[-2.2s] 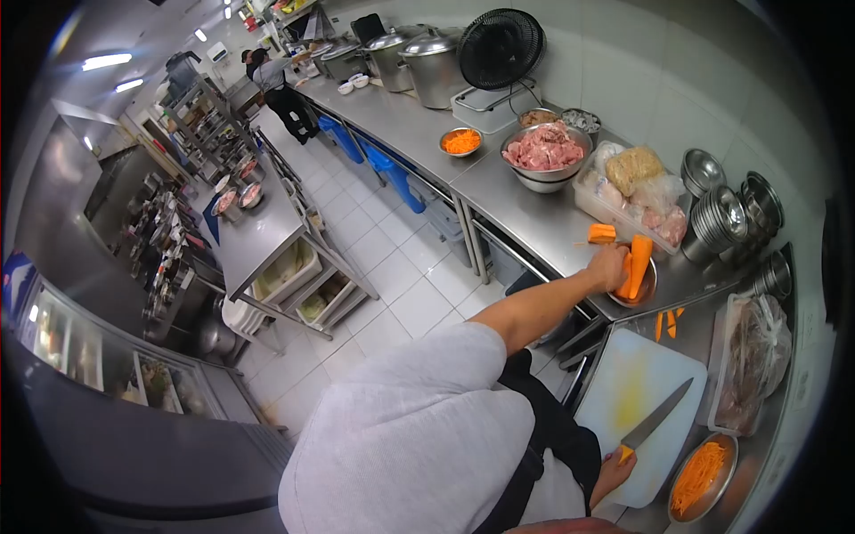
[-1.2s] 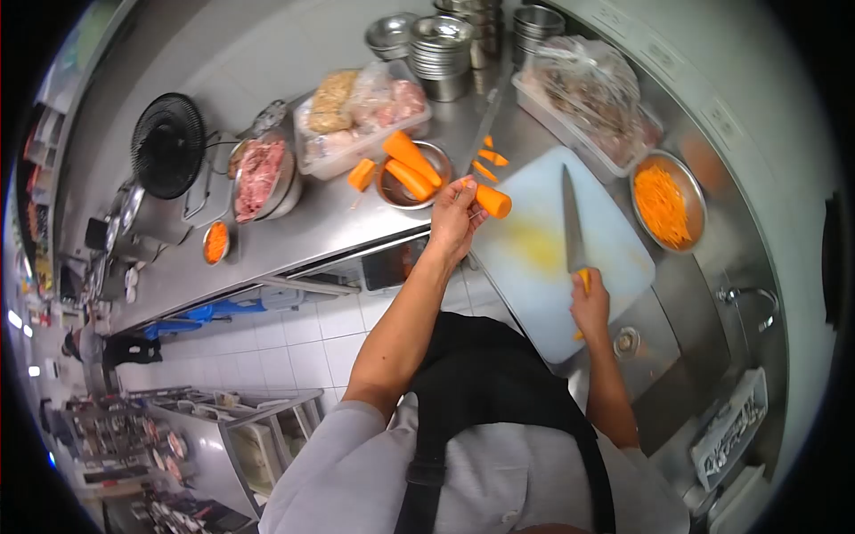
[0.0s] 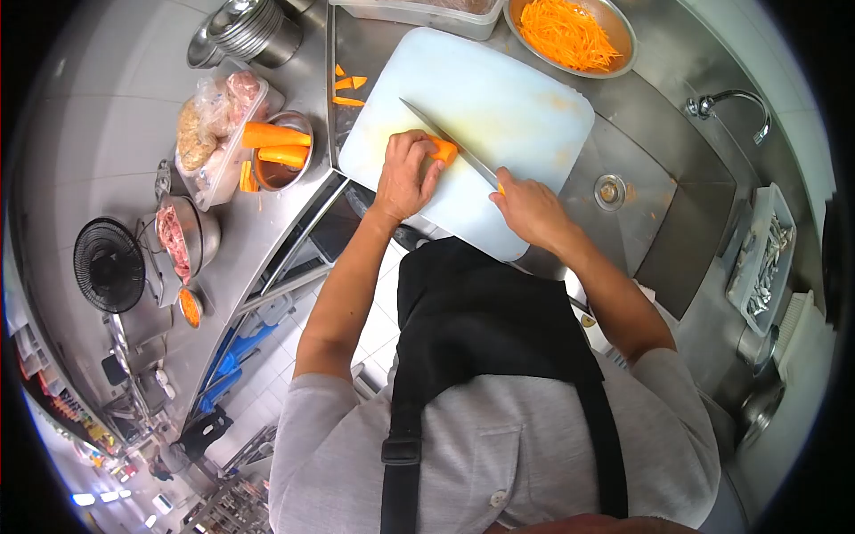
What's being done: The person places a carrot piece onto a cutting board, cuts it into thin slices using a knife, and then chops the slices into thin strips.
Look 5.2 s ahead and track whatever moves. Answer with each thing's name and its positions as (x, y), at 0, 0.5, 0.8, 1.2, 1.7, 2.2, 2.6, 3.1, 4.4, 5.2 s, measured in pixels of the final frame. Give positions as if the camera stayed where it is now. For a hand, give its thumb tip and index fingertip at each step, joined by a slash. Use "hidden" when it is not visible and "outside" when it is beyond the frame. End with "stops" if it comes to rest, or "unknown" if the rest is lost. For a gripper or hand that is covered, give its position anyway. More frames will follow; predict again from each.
chef's knife with yellow handle: (461, 150) (482, 162) (484, 167) (461, 153) (471, 161) (465, 157) (456, 152) (462, 156) (454, 153) (450, 153)
right hand: (495, 197)/(506, 187) (529, 214)/(538, 204) (534, 221)/(542, 208) (504, 204)/(513, 193) (517, 215)/(531, 205) (508, 211)/(521, 200) (491, 198)/(501, 188) (502, 207)/(515, 196) (491, 206)/(502, 194) (485, 200)/(497, 190)

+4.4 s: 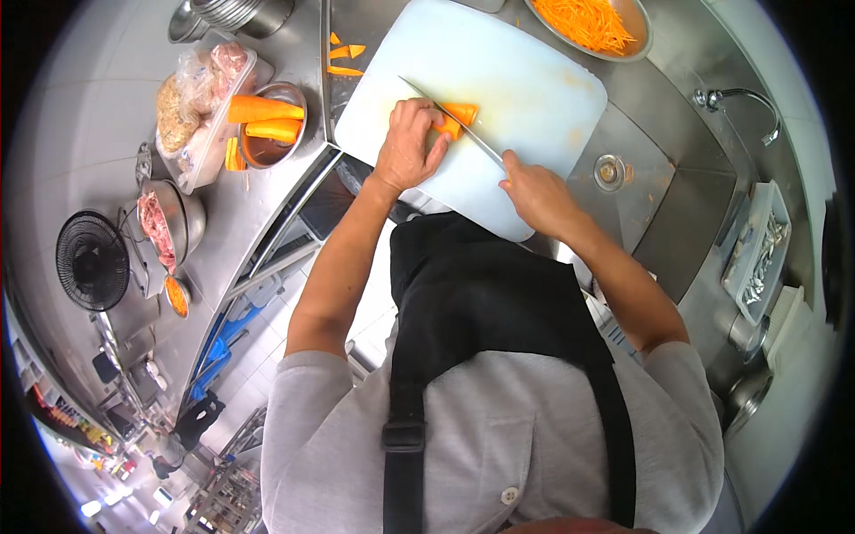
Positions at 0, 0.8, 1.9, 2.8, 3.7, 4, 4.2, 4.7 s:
right hand: (501, 185)/(514, 172) (496, 179)/(508, 168) (495, 177)/(504, 164) (488, 175)/(500, 163) (502, 181)/(515, 171) (510, 190)/(524, 179) (509, 189)/(520, 180) (487, 174)/(501, 165)

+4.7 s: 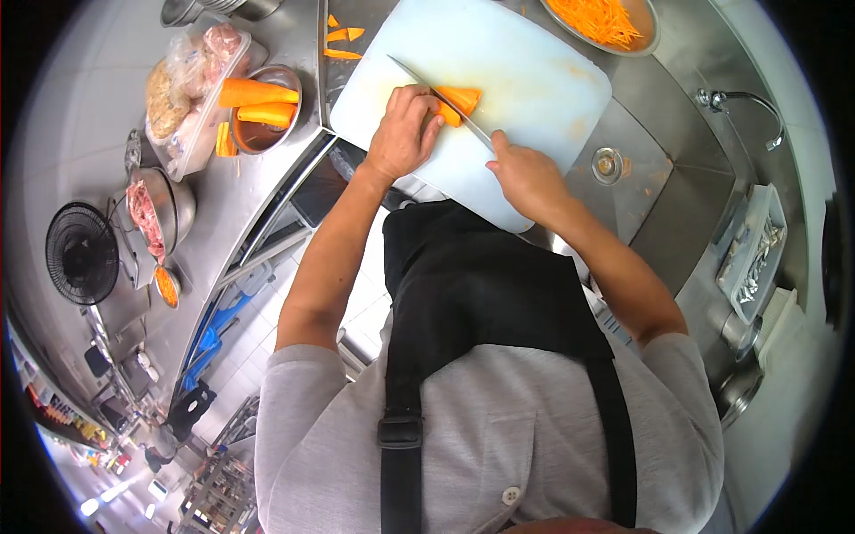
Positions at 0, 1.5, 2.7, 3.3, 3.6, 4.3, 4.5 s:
right hand: (488, 163)/(503, 154) (504, 178)/(520, 168) (480, 157)/(483, 125) (506, 174)/(521, 167) (504, 175)/(519, 169) (481, 158)/(493, 147) (480, 162)/(491, 148)

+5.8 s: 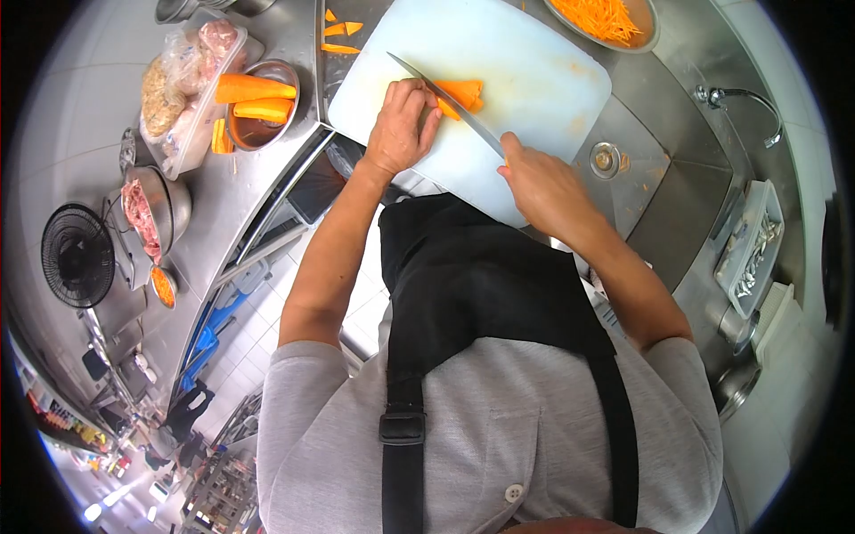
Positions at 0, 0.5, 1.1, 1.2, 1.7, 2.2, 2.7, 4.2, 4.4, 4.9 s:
chef's knife with yellow handle: (458, 111) (441, 100) (448, 105) (451, 106) (456, 108) (455, 108) (446, 103) (440, 99) (448, 101) (457, 109)
right hand: (501, 169)/(517, 159) (481, 152)/(492, 142) (485, 155)/(496, 144) (490, 159)/(500, 147) (500, 166)/(515, 156) (500, 165)/(514, 154) (484, 155)/(497, 146) (483, 157)/(492, 141) (492, 151)/(502, 137) (506, 167)/(517, 153)

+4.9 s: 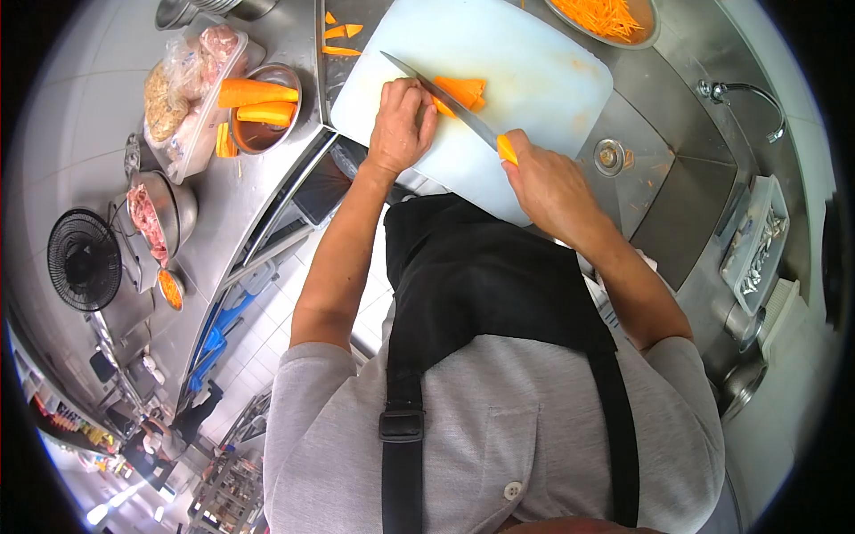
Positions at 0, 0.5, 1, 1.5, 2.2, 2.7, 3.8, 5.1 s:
chef's knife with yellow handle: (458, 109) (450, 106) (440, 103) (444, 109) (440, 99) (448, 108) (440, 106) (448, 105)
peeled carrot piece: (441, 107) (440, 107) (437, 106) (429, 99) (432, 103) (432, 102) (422, 98) (429, 100)
left hand: (432, 107)/(428, 99) (432, 108)/(429, 100) (428, 107)/(425, 97) (426, 107)/(421, 87) (422, 103)/(418, 96) (423, 105)/(419, 98) (421, 105)/(417, 86) (421, 105)/(415, 98)
right hand: (508, 167)/(518, 152) (503, 165)/(510, 154) (486, 150)/(493, 140) (463, 147)/(461, 107) (480, 151)/(493, 141) (493, 164)/(506, 153) (464, 151)/(460, 106) (495, 155)/(509, 146)

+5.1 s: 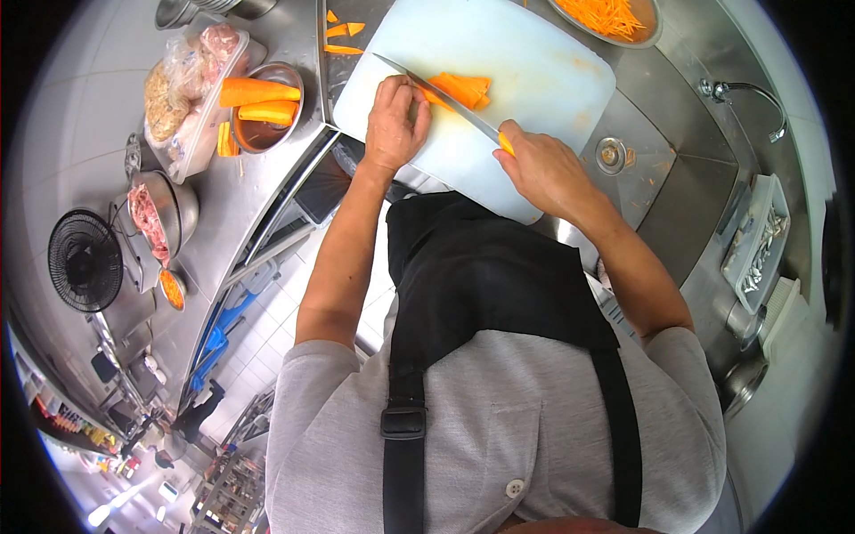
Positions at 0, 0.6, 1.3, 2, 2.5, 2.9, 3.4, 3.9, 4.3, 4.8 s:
chef's knife with yellow handle: (452, 104) (452, 103) (439, 101) (448, 101) (449, 102) (443, 103) (433, 99) (430, 94) (428, 93) (442, 112)
peeled carrot piece: (433, 99) (433, 99) (428, 98) (431, 98) (430, 98) (429, 99) (428, 101) (425, 104) (341, 45) (342, 47)
left hand: (424, 104)/(419, 97) (424, 103)/(419, 96) (421, 102)/(416, 96) (421, 103)/(417, 97) (421, 102)/(417, 95) (421, 102)/(417, 95) (422, 104)/(418, 99) (418, 111)/(413, 102) (370, 45)/(358, 39) (416, 86)/(413, 74)
right hand: (499, 154)/(513, 144) (498, 154)/(513, 143) (480, 147)/(493, 134) (496, 153)/(510, 141) (496, 153)/(510, 141) (487, 152)/(502, 141) (464, 143)/(479, 129) (467, 141)/(478, 128) (467, 143)/(477, 125) (468, 155)/(473, 136)

